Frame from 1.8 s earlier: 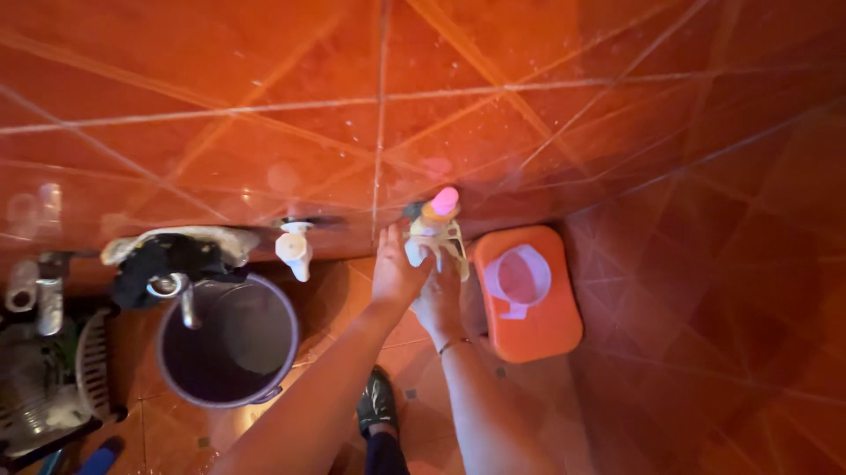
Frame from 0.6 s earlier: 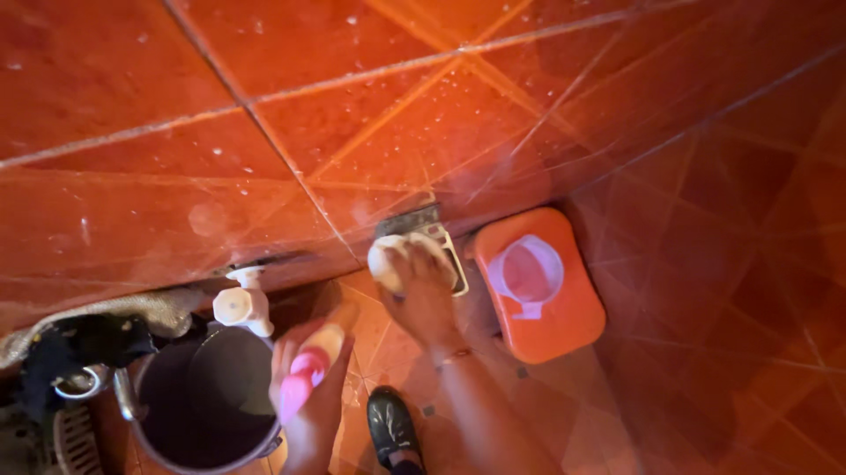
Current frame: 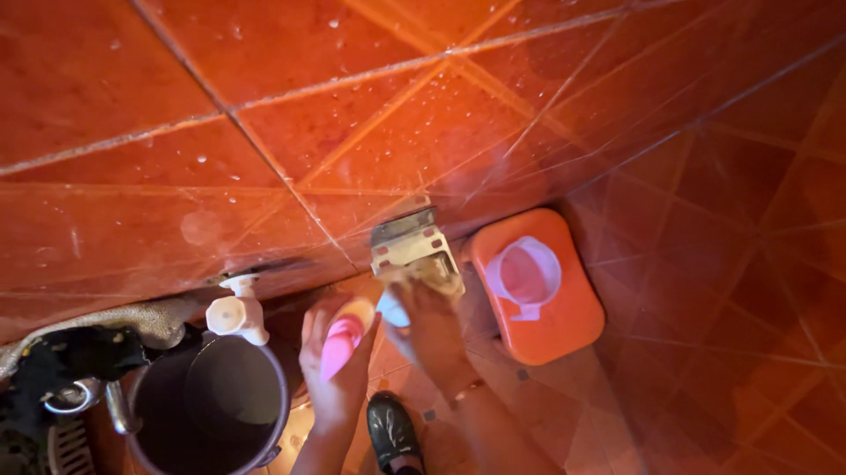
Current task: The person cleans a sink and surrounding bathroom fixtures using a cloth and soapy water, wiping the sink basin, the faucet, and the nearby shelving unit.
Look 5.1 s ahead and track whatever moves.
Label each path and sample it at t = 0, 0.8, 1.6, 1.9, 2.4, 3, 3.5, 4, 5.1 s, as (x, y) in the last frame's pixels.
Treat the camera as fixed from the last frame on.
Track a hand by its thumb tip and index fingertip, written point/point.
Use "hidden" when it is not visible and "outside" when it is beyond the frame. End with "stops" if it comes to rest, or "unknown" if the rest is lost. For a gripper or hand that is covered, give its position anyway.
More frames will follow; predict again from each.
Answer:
pump bottle with pink top: (348, 327) (366, 319) (362, 320) (351, 318) (340, 317) (319, 334) (328, 340) stops
cream cleaning cloth: (403, 290) (440, 270) (441, 233) (425, 253) (386, 246) (436, 235) (447, 283) (461, 289) (440, 270)
left hand: (373, 322)/(349, 302) (385, 307)/(356, 296) (381, 316)/(356, 301) (372, 314)/(347, 300) (362, 317)/(337, 301) (347, 328)/(320, 314) (354, 329)/(328, 314) stops
right hand: (387, 321)/(390, 282) (429, 284)/(434, 265) (413, 245)/(447, 222) (406, 266)/(421, 243) (423, 229)/(412, 223) (411, 261)/(436, 229) (446, 320)/(446, 284) (445, 311)/(454, 284) (416, 299)/(423, 267)

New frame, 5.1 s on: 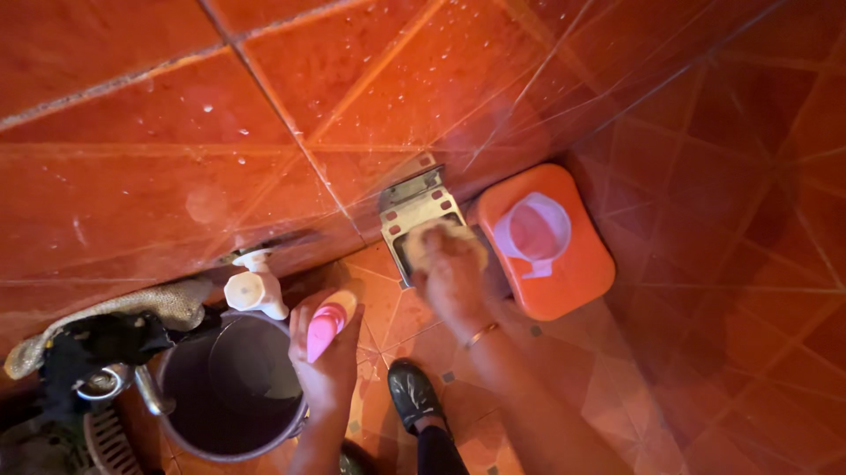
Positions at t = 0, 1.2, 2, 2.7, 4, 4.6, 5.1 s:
pump bottle with pink top: (330, 317) (432, 203) (380, 325) stops
cream cleaning cloth: (440, 243) (451, 272) (193, 417) outside outside outside outside
bunch of black and white cloths: (106, 336) (106, 336) (106, 336) (45, 384) outside outside outside
left hand: (358, 308)/(331, 297) (437, 227)/(414, 196) (181, 406)/(158, 383) outside outside outside outside
right hand: (419, 274)/(423, 242) (453, 290)/(459, 256) (168, 379)/(144, 342) (151, 345)/(116, 320) outside outside outside

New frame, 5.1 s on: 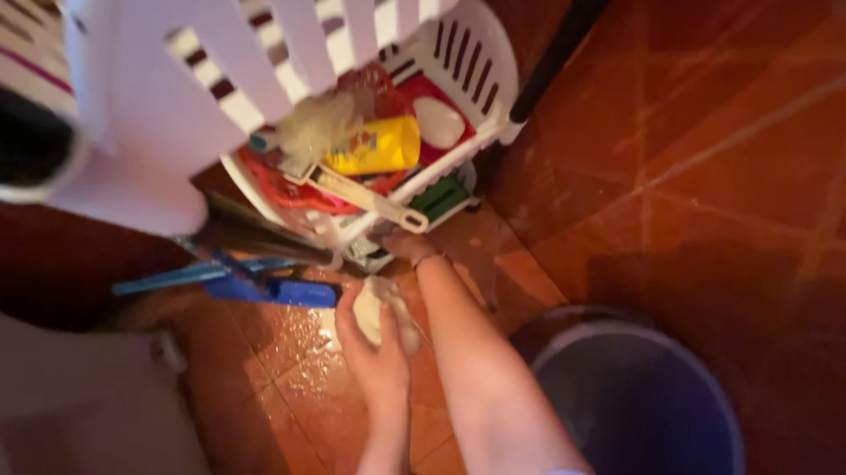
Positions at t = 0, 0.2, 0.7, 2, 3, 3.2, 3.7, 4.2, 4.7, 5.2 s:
cream cleaning cloth: (383, 314) (381, 315) (583, 464) outside outside outside outside hidden hidden hidden
bunch of black and white cloths: (377, 247) (390, 227) (390, 227) hidden hidden hidden hidden hidden hidden hidden
left hand: (384, 307)/(361, 286) (391, 309)/(366, 287) (601, 468)/(569, 409) outside outside outside outside unknown
right hand: (381, 229)/(386, 207) (388, 235)/(392, 217) (634, 377)/(605, 357) outside outside outside outside unknown

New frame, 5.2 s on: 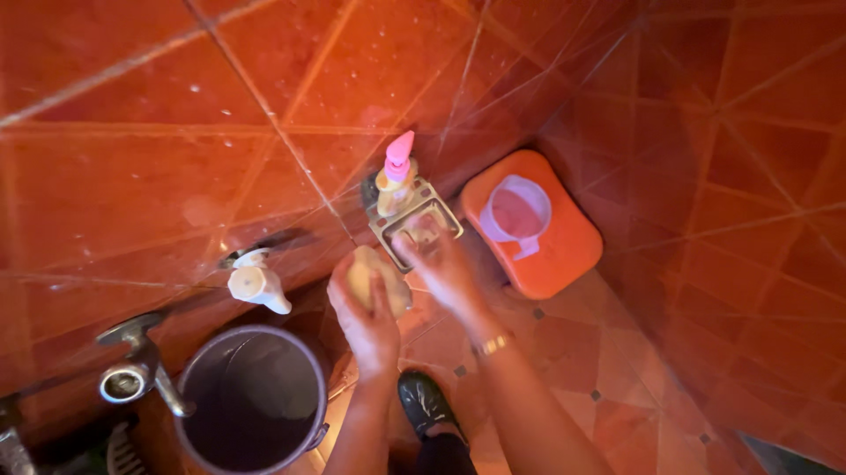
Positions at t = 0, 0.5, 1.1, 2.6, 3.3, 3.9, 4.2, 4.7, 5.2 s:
cream cleaning cloth: (375, 278) (284, 303) outside outside outside (98, 454) outside outside hidden
left hand: (377, 277)/(355, 256) (298, 361)/(302, 343) outside/(156, 465) outside outside/(191, 457) outside/(207, 453) outside/(199, 461) outside unknown
right hand: (397, 240)/(411, 220) (307, 296)/(321, 266) outside/(178, 454) (38, 456)/(12, 430) (143, 416)/(92, 398) (179, 412)/(158, 390) (197, 425)/(174, 415) outside/(80, 460) unknown

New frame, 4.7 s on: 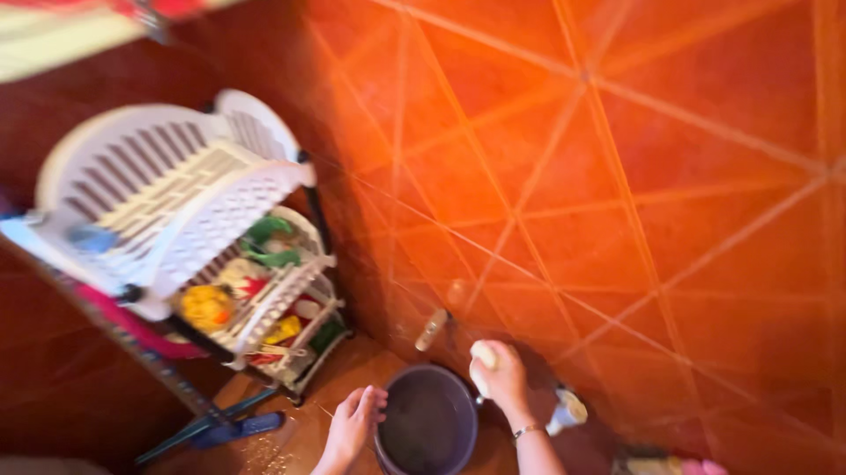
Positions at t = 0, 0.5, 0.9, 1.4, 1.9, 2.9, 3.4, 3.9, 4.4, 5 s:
cream cleaning cloth: (482, 362) (315, 396) (140, 400) (75, 299) (88, 243) (136, 218) (101, 218) stops
blue floral mop with green grip: (126, 343) (126, 343) (126, 343) (126, 343) (126, 343) (126, 343) (126, 343) (126, 343) (126, 343) (75, 233)
left hand: (370, 391)/(383, 398) (275, 375)/(291, 350) (134, 361)/(174, 341) (83, 287)/(121, 278) (72, 238)/(117, 246) (146, 267)/(129, 260) (120, 289)/(28, 242) (106, 274)/(11, 224) outside outside
right hand: (478, 359)/(485, 344) (326, 355)/(315, 336) (129, 430)/(132, 372) (101, 282)/(111, 270) (74, 261)/(123, 214) (164, 224)/(168, 187) (209, 240)/(220, 212) (186, 230)/(204, 200) outside outside/(18, 173)

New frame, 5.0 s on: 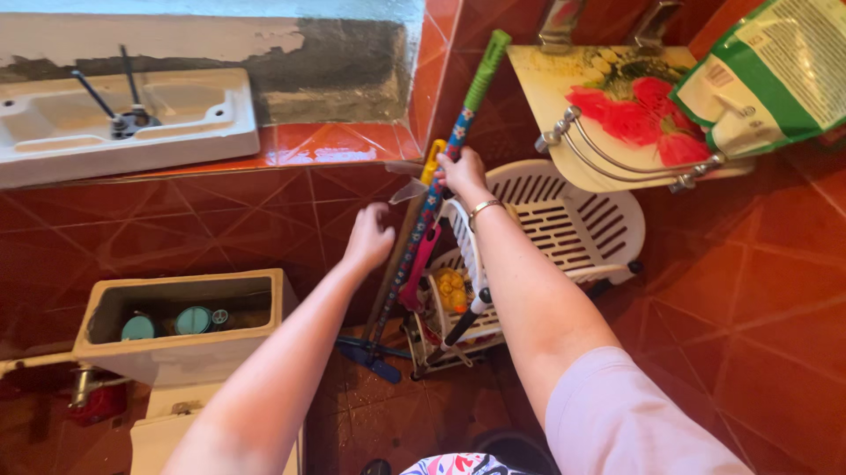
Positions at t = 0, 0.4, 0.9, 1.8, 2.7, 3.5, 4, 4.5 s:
cream cleaning cloth: (495, 233) (495, 233) (495, 233) hidden (469, 280) (463, 260) (454, 254) (480, 249)
blue floral mop with green grip: (430, 205) (406, 205) (427, 215) (427, 260) (419, 292) (418, 283) stops
floor squeegee with yellow grip: (400, 244) (378, 262) (398, 285) (399, 316) (397, 356) (398, 317) stops
left hand: (387, 230)/(383, 210) (421, 194)/(396, 172) (441, 207)/(441, 182) (434, 242)/(411, 199) (441, 300)/(409, 242) (471, 347)/(468, 312) (473, 361)/(461, 337) (471, 353)/(460, 333)
right hand: (440, 156)/(446, 158) (392, 169)/(402, 164) (426, 174)/(439, 170) (416, 213)/(444, 205) (491, 309)/(509, 279) (484, 291)/(481, 268) (451, 283)/(448, 242) (518, 247)/(499, 235)

